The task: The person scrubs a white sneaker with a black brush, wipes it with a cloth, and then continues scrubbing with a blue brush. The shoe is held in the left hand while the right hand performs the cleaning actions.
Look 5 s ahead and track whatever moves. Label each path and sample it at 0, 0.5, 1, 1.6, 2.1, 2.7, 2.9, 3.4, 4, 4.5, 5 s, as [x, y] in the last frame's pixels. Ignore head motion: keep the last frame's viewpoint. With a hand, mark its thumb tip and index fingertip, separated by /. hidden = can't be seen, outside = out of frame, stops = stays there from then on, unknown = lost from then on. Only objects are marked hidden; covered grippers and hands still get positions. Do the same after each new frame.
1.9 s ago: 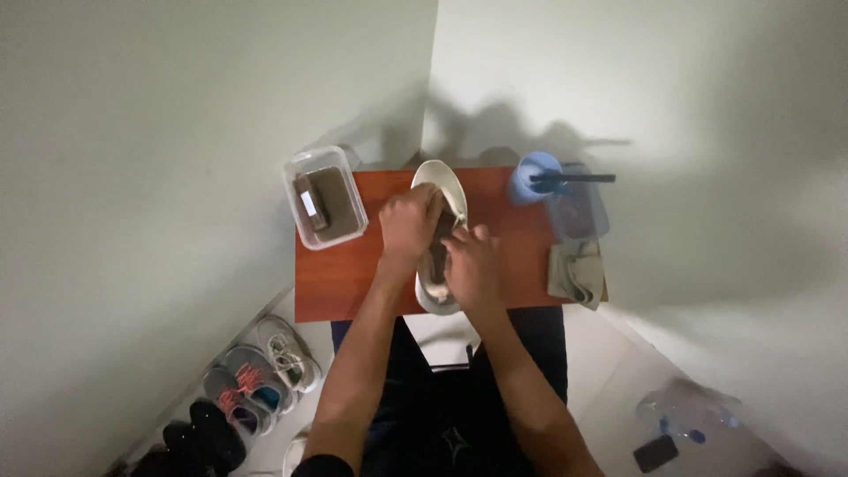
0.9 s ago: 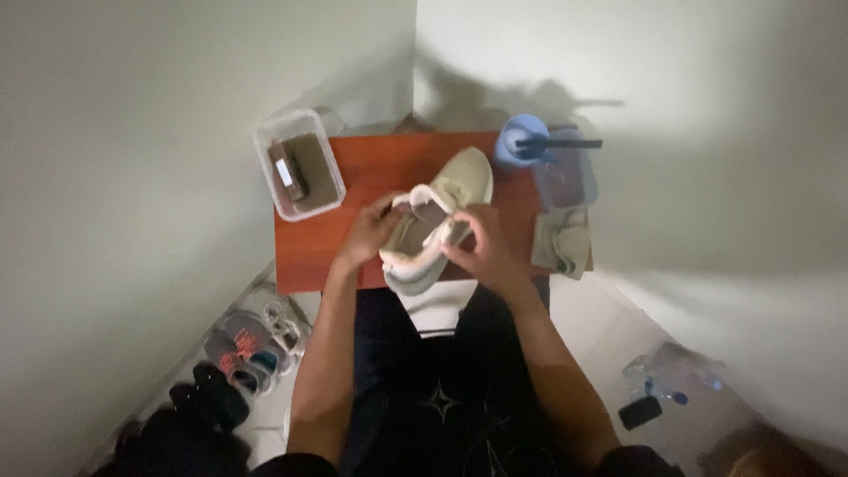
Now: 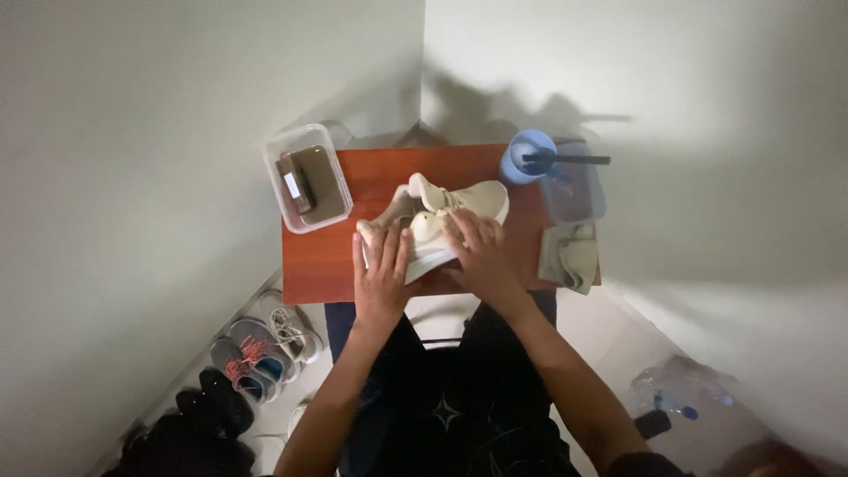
white sneaker: [432, 225] [441, 245] [426, 245] stops
blue toothbrush: [551, 172] [551, 172] [551, 172] [551, 172] [551, 172] hidden hidden hidden [531, 189] stops
black toothbrush: [567, 159] [567, 159] [570, 160] [577, 168] [559, 163] [562, 166] [557, 169] [557, 159] [540, 177] stops
left hand: [419, 281]/[406, 230] [418, 292]/[400, 226] [517, 231]/[522, 200] [528, 220]/[529, 176] [527, 215]/[530, 176] [541, 209]/[538, 189] [540, 211]/[539, 189] [547, 209]/[546, 184] [530, 245]/[545, 219] [534, 271]/[543, 233] [510, 258]/[520, 226]
right hand: [444, 272]/[440, 225] [458, 278]/[468, 235] [590, 161]/[604, 136] [567, 182]/[563, 174] [566, 172]/[566, 174] [597, 190]/[668, 171] [573, 171]/[584, 158] [561, 155]/[564, 150] [553, 191]/[549, 189] [533, 201]/[528, 192] [536, 201]/[536, 194]

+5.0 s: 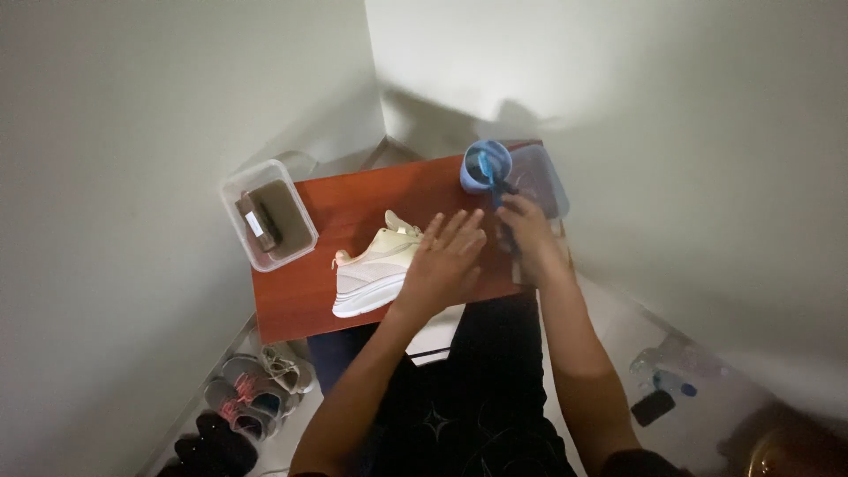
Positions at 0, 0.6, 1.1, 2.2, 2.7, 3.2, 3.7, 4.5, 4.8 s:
white sneaker: [395, 265] [395, 265] [395, 265] [395, 265] [403, 269] [410, 264] [418, 262] [410, 239] [416, 238]
blue toothbrush: [496, 193] [499, 201] [558, 218] [530, 215] [554, 208] [500, 260] [462, 260] [431, 263] [430, 266]
left hand: [480, 268]/[485, 236] [471, 262]/[466, 237] [496, 257]/[493, 229] [518, 257]/[523, 232] [465, 265]/[464, 239] [378, 322]/[354, 262] [385, 328]/[365, 272] [401, 302]/[370, 275] [408, 305]/[378, 277]
right hand: [497, 210]/[498, 201] [507, 222]/[510, 212] [570, 235]/[575, 234] [544, 216]/[546, 218] [560, 220]/[555, 220] [506, 263]/[502, 258] [462, 264]/[471, 258] [442, 272]/[445, 263] [440, 275]/[443, 266]

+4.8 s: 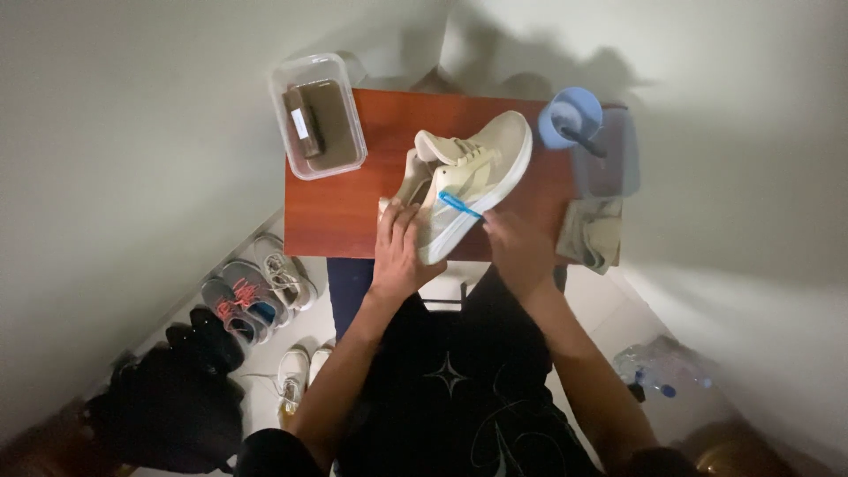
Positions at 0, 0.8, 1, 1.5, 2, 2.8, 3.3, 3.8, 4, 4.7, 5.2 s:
blue toothbrush: [474, 215] [484, 216] [590, 159] [585, 124] [593, 125] [486, 222] [470, 230] [461, 238] [472, 225] [486, 221] [480, 218]
left hand: [441, 250]/[422, 213] [449, 246]/[423, 226] [453, 239]/[426, 219] [453, 242]/[426, 224] [458, 242]/[426, 219] [458, 252]/[430, 223] [458, 258]/[425, 228] [462, 260]/[431, 227] [460, 259]/[426, 231] [457, 266]/[430, 238] [457, 266]/[427, 240]
right hand: [483, 227]/[487, 218] [491, 226]/[497, 218] [605, 197]/[607, 180] [609, 127]/[610, 143] [622, 131]/[617, 148] [500, 228]/[501, 220] [470, 242]/[472, 229] [465, 250]/[469, 236] [477, 240]/[481, 227] [495, 236]/[498, 222] [487, 231]/[492, 218]

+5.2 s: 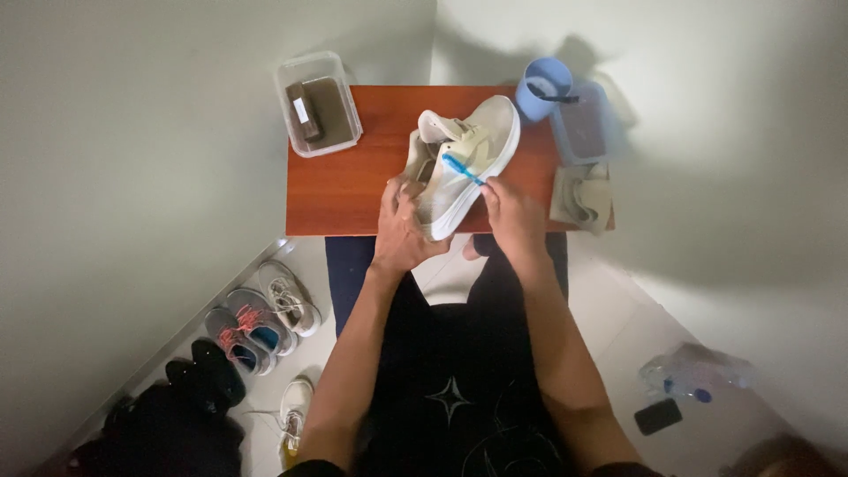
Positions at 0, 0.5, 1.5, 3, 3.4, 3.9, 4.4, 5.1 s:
blue toothbrush: [474, 179] [457, 199] [467, 196] [482, 189] [480, 190] [468, 205] [469, 193] [449, 216]
left hand: [456, 226]/[424, 198] [453, 226]/[410, 180] [457, 228]/[425, 194] [456, 228]/[426, 183] [457, 228]/[423, 181] [457, 228]/[425, 184] [456, 228]/[425, 193] [459, 227]/[421, 203]
right hand: [482, 188]/[486, 180] [466, 209]/[471, 204] [476, 206]/[480, 200] [490, 202]/[495, 196] [487, 202]/[490, 195] [473, 212]/[477, 206] [476, 204]/[480, 196] [455, 226]/[457, 217]

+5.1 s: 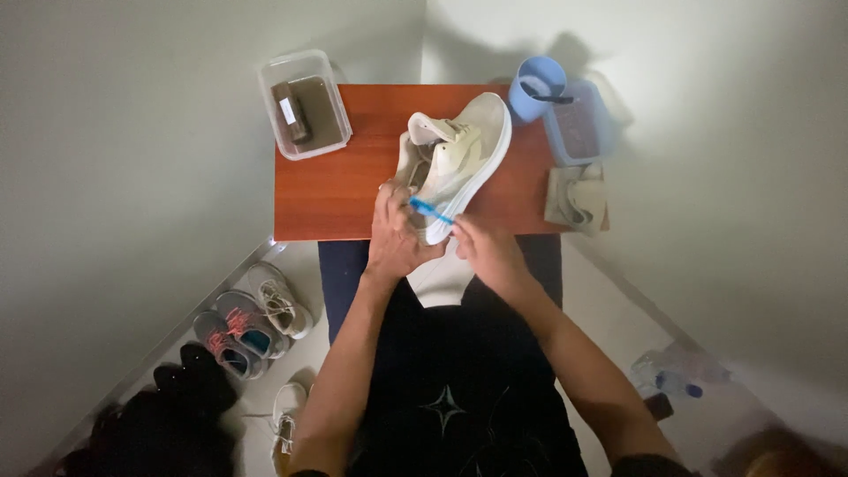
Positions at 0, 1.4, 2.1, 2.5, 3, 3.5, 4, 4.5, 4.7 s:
blue toothbrush: [443, 219] [458, 219] [467, 202] [478, 183] [460, 199] [471, 195] [462, 212] [485, 194] [466, 216]
right hand: [449, 229]/[451, 220] [469, 231]/[472, 221] [476, 213]/[481, 203] [484, 192]/[488, 187] [470, 210]/[472, 204] [479, 207]/[482, 200] [468, 221]/[470, 213] [489, 206]/[494, 201] [473, 225]/[473, 215]

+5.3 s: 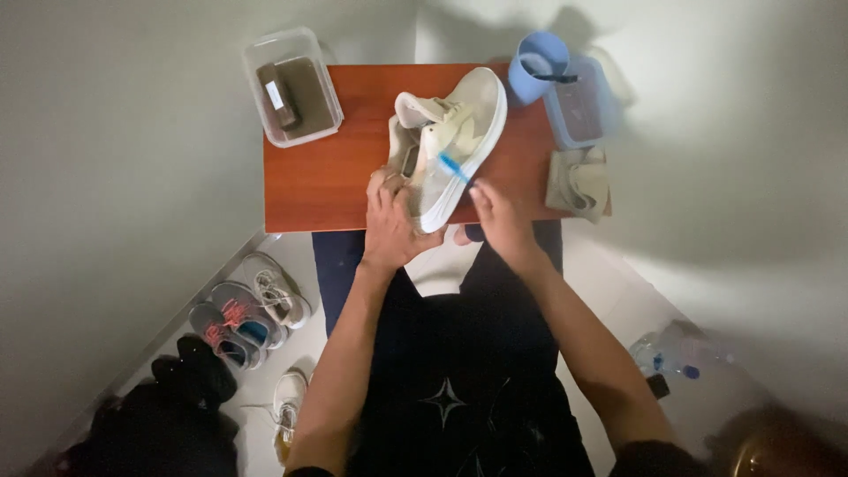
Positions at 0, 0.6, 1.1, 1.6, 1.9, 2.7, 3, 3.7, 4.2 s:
blue toothbrush: [466, 179] [466, 178] [458, 208] [469, 184] [459, 191] [458, 217] [460, 199] [448, 196] [458, 187]
right hand: [472, 191]/[477, 182] [473, 194]/[479, 186] [461, 216]/[465, 206] [477, 197]/[482, 186] [465, 201]/[468, 190] [469, 219]/[468, 212] [466, 206]/[467, 199] [460, 209]/[461, 203] [463, 201]/[468, 191]

